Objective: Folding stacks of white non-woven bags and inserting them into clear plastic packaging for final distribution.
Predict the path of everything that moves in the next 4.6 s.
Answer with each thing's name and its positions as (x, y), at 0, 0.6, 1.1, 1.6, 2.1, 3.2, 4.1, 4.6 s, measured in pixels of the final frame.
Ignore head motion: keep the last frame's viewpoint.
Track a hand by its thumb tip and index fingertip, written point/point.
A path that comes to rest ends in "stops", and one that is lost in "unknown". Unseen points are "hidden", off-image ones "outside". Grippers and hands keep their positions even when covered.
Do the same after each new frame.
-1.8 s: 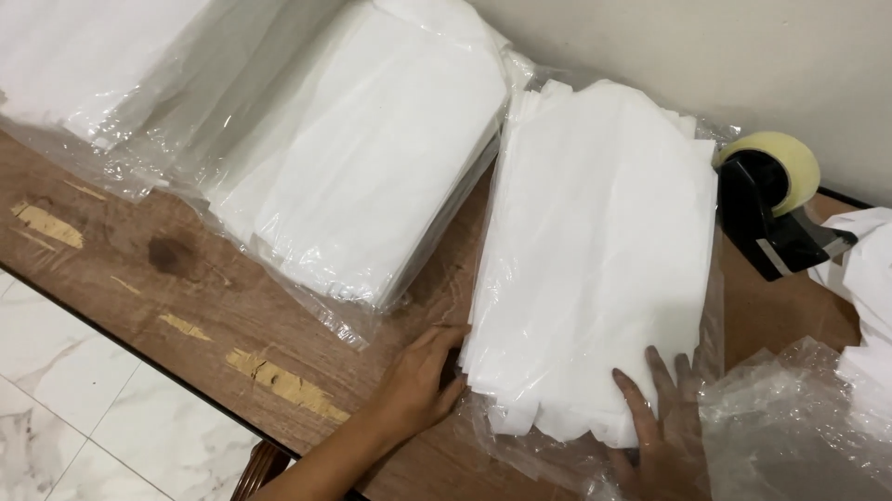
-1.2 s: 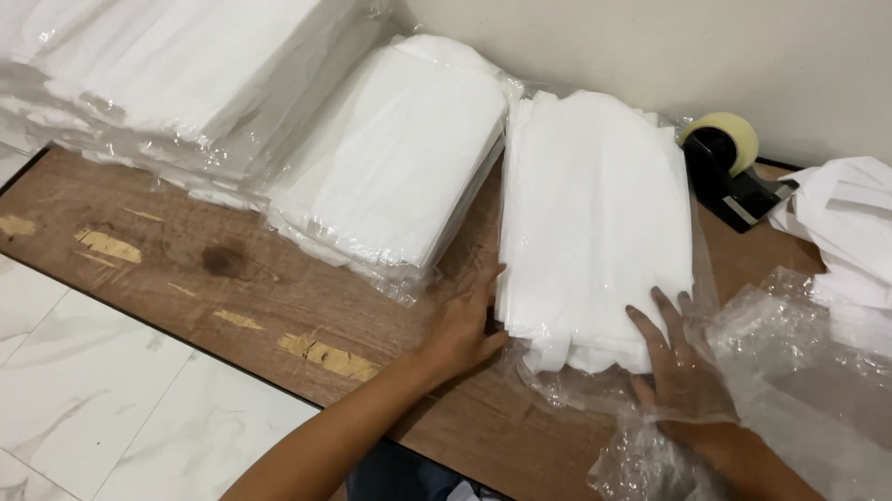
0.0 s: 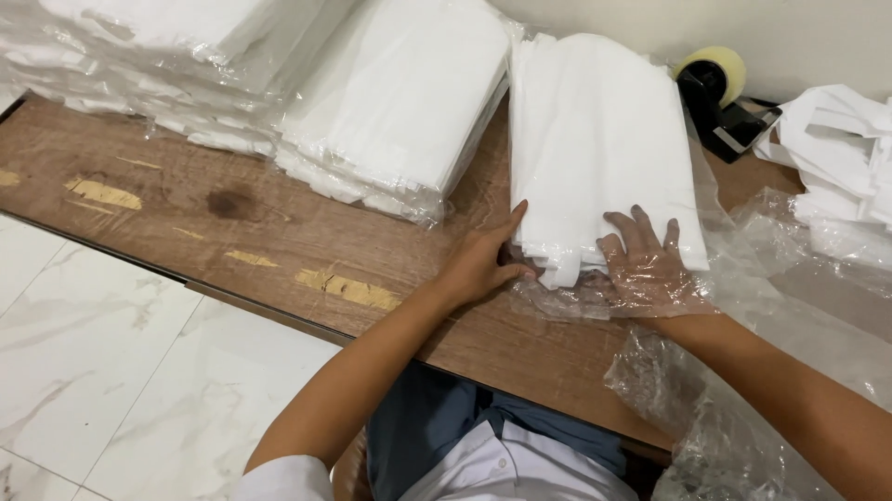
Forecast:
left hand: (536, 281)/(529, 195) (530, 285)/(526, 198) (546, 271)/(541, 243) (595, 358)/(620, 319) (547, 342)/(566, 308) (573, 347)/(553, 306) (607, 319)/(571, 267) (583, 306)/(566, 273)
right hand: (600, 281)/(608, 247) (593, 269)/(609, 239) (609, 346)/(604, 291) (656, 344)/(659, 325) (675, 321)/(683, 329) (578, 289)/(582, 222) (597, 285)/(567, 239) (559, 281)/(558, 219)

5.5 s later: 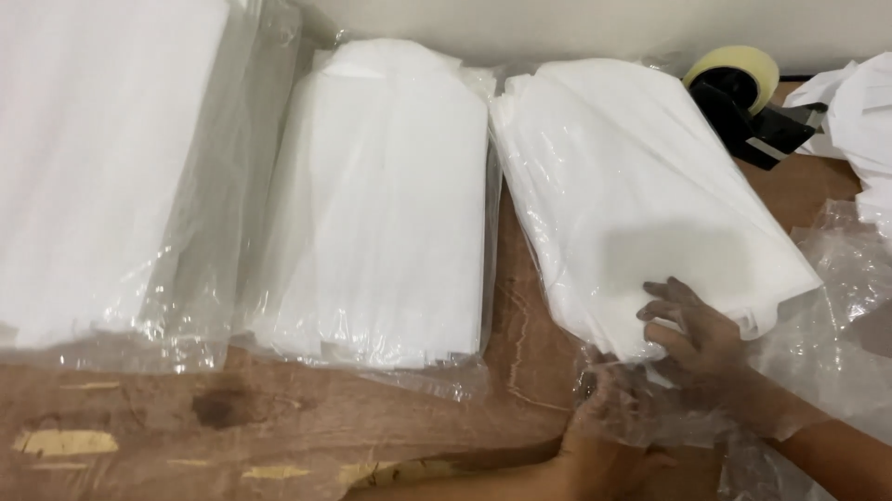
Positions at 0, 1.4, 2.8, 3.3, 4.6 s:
stack of white bags in clear plastic sleeve: (644, 206) (668, 238) (647, 225) (642, 218) (654, 216)
left hand: (677, 463)/(644, 373) (712, 479)/(660, 413) (666, 438)/(654, 386) (661, 393)/(664, 390) (740, 379)/(695, 393)
right hand: (646, 332)/(655, 324) (750, 432)/(720, 372) (744, 363)/(731, 323) (717, 345)/(702, 307) (686, 346)/(686, 340)

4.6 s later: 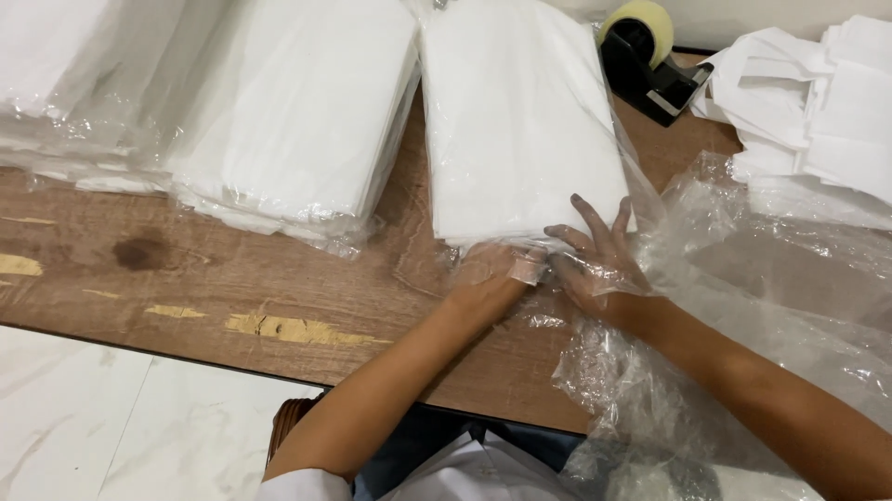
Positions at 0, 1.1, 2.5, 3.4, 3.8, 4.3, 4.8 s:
stack of white bags in clear plastic sleeve: (523, 125) (514, 145) (514, 152) (515, 135) (514, 128) (515, 126) (510, 121)
left hand: (552, 253)/(535, 282) (521, 304)/(532, 264) (448, 296)/(473, 263) (454, 244)/(476, 237) (451, 231)/(463, 233) (448, 235)/(464, 240) (451, 243)/(456, 232)
right hand: (553, 261)/(553, 255) (590, 315)/(564, 308) (595, 271)/(572, 254) (645, 283)/(611, 242) (713, 262)/(680, 232) (620, 281)/(622, 222) (628, 231)/(620, 232)

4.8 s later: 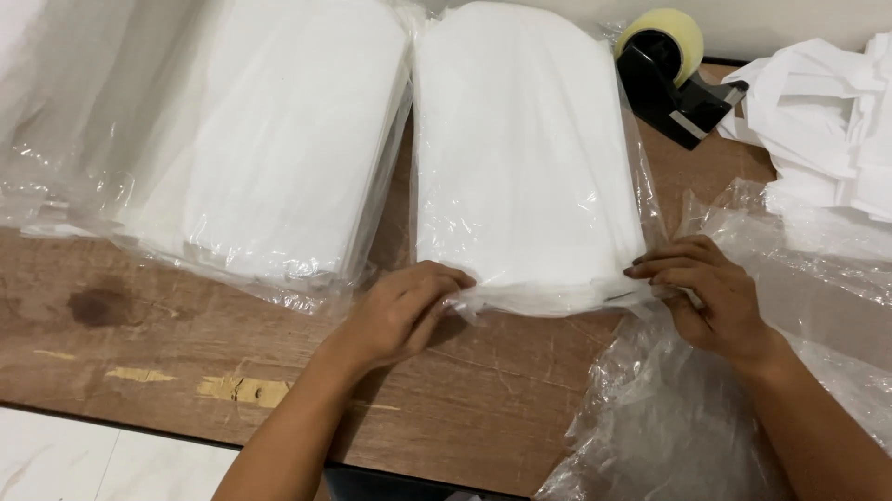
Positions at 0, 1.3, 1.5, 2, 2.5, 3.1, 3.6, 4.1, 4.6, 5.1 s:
stack of white bags in clear plastic sleeve: (524, 156) (542, 166) (548, 164) (525, 150) (520, 153) (518, 153) (511, 153) stops
left hand: (456, 303)/(463, 290) (480, 274)/(470, 272) (484, 256)/(475, 257) (458, 251)/(455, 247) (464, 243)/(461, 225) (533, 287)/(540, 236) (523, 284)/(533, 232) stops
right hand: (660, 281)/(651, 283) (636, 237)/(626, 245) (652, 241)/(642, 249) (623, 215)/(612, 220) (611, 218)/(601, 217) (620, 232)/(605, 229) (718, 131)/(732, 108) (675, 134)/(727, 75) (697, 75)/(708, 90) (725, 86)/(727, 98)

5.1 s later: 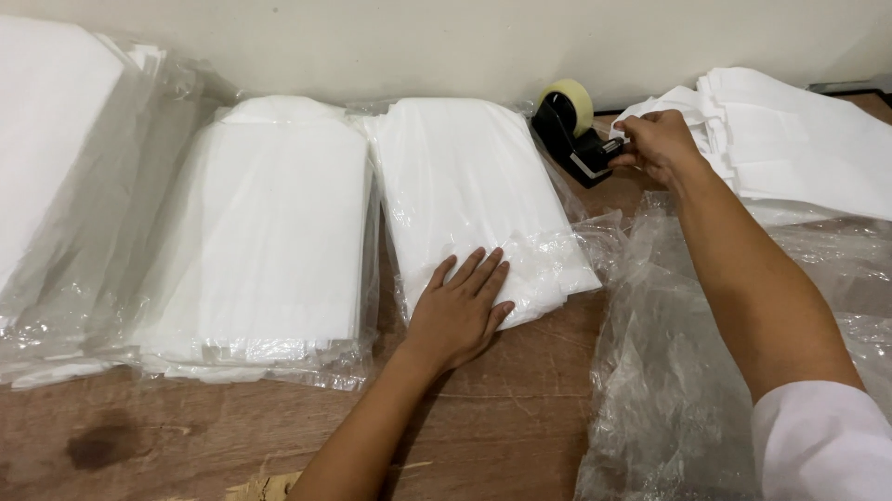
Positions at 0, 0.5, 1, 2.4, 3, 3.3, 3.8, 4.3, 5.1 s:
piece of clear tape: (613, 135) (630, 166) (659, 126) (501, 263) (502, 250) (499, 247) (510, 233) (504, 231) (499, 222)
left hand: (513, 304)/(507, 267) (513, 306)/(506, 269) (510, 308)/(506, 264) (484, 284)/(482, 248) (482, 284)/(496, 263) (483, 287)/(499, 269) (487, 287)/(498, 261) (487, 282)/(495, 252) (493, 284)/(503, 262)
right hand: (614, 128)/(620, 136) (628, 165)/(633, 171) (658, 128)/(670, 123) (507, 276)/(517, 263) (510, 265)/(515, 235) (505, 261)/(508, 237) (512, 226)/(511, 231) (508, 230)/(508, 229) (500, 219)/(496, 181)

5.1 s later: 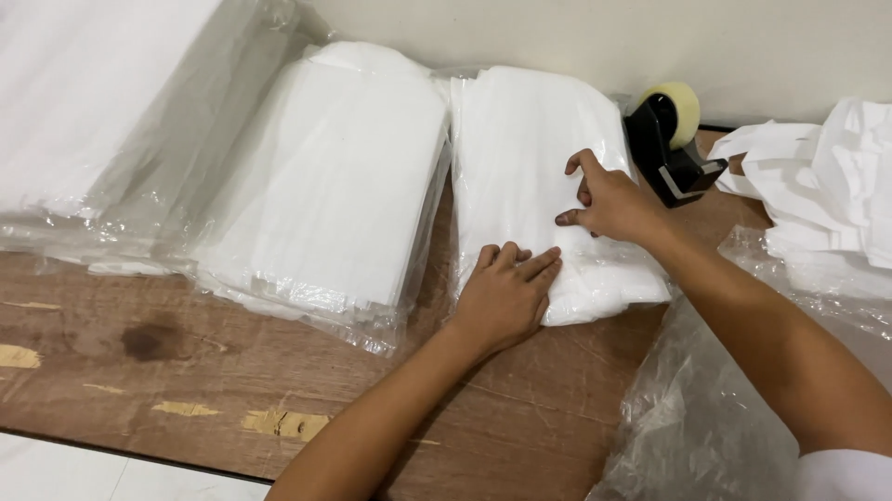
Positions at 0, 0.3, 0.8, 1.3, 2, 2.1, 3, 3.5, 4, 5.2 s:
piece of clear tape: hidden hidden hidden (704, 133) (717, 182) (719, 202) (636, 248) (637, 237) (635, 238) (621, 238)
left hand: (543, 287)/(558, 265) (544, 290)/(559, 267) (546, 295)/(563, 265) (542, 294)/(563, 268) (542, 294)/(564, 266) (541, 295)/(563, 268) (542, 290)/(569, 266) (544, 288)/(566, 266) (624, 252)/(611, 221) (613, 243)/(603, 235)
right hand: (566, 219)/(571, 179) (605, 178)/(611, 164) (691, 144)/(699, 151) (695, 141)/(703, 146) (715, 192)/(716, 194) (714, 198)/(718, 198) (637, 264)/(636, 242) (637, 251)/(640, 218) (631, 245)/(642, 202) (627, 242)/(626, 218)

